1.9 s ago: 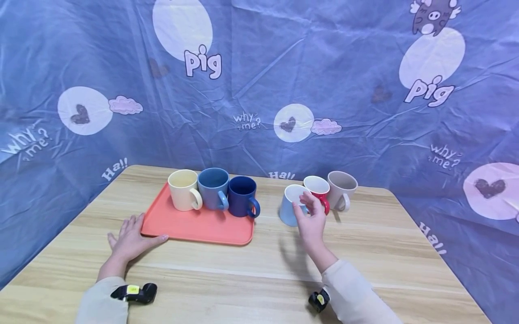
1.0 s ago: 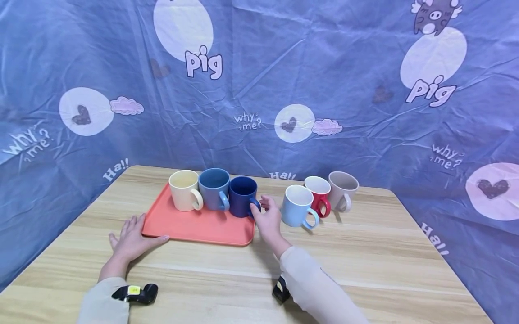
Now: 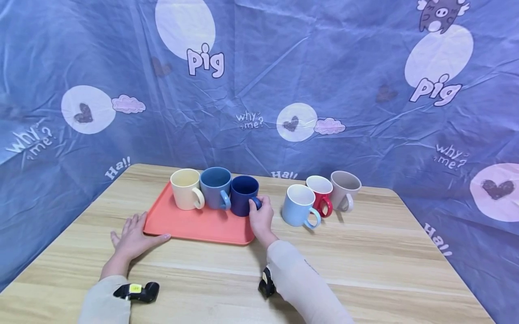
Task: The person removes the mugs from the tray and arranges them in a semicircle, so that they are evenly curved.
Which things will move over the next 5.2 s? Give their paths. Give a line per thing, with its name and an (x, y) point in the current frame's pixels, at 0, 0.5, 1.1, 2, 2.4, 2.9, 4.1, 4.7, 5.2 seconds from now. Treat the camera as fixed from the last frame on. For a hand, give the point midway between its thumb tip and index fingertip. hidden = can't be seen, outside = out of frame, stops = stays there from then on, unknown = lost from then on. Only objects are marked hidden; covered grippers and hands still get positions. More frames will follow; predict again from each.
dark navy mug: (244, 196) (244, 196) (244, 197) (255, 181) (267, 170) (298, 155) (392, 161) (392, 185) (381, 196)
right hand: (257, 200) (258, 200) (257, 202) (271, 187) (286, 174) (319, 158) (417, 166) (416, 190) (402, 200)

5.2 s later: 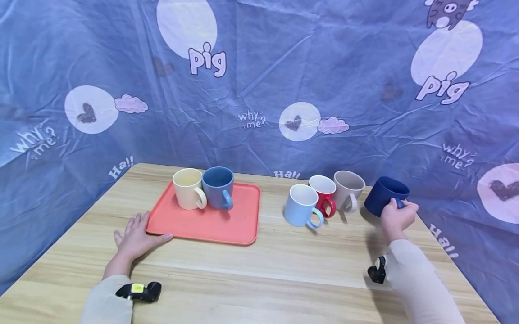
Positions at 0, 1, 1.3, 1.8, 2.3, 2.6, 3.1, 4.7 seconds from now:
dark navy mug: (385, 196) (377, 202) stops
right hand: (407, 201) (395, 208) (393, 208) (389, 209) (388, 209) (387, 210) (400, 205) (308, 162)

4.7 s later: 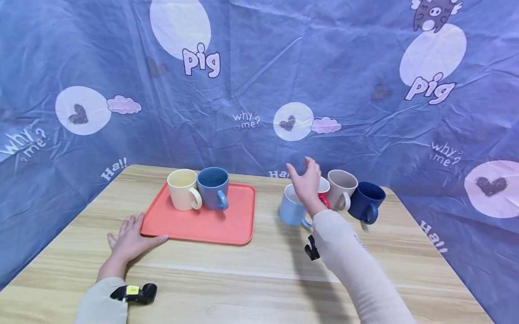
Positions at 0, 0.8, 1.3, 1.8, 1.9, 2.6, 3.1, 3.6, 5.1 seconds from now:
steel blue mug: (213, 187) (213, 187) (213, 187) (213, 187) (213, 188) (215, 193) (219, 198) (222, 201) (252, 170)
right hand: (302, 161) (247, 184) (232, 194) (227, 195) (227, 194) (228, 201) (235, 204) (235, 209) (271, 174)

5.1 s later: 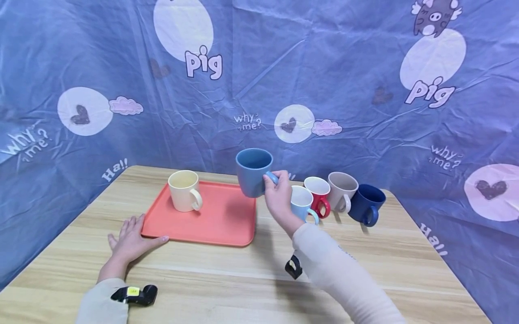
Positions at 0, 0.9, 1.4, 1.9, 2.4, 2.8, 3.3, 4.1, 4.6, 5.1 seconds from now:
steel blue mug: (254, 172) (320, 156) (357, 155) (393, 168) (413, 187) (418, 202) (415, 214) (405, 221) (402, 221) (400, 219)
right hand: (272, 176) (341, 158) (381, 159) (419, 176) (441, 197) (445, 212) (441, 223) (428, 229) (421, 229) (417, 230)

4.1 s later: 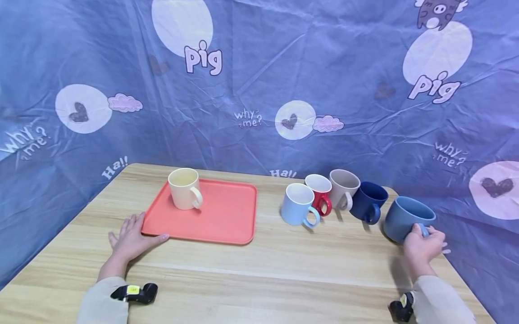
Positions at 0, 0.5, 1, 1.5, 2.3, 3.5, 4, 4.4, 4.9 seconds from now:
right hand: (432, 227) (424, 228) (420, 228) (418, 228) (416, 226) (426, 198) (389, 168) (343, 158) (286, 160)

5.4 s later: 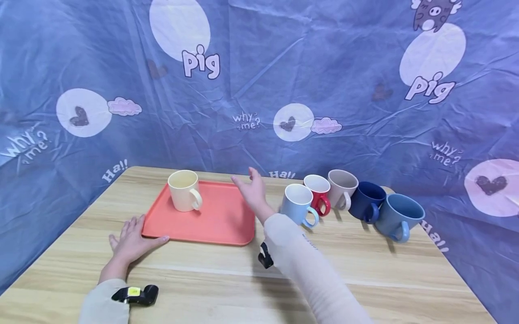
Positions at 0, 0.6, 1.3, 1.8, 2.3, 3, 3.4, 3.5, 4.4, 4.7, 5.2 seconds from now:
cream mug: (183, 191) (183, 191) (183, 190) (187, 194) (198, 201) (208, 207) (211, 209) (213, 210) (235, 216) (247, 219) (267, 220)
right hand: (245, 172) (210, 191) (197, 196) (199, 198) (212, 201) (223, 211) (226, 213) (227, 213) (254, 219) (268, 222) (289, 224)

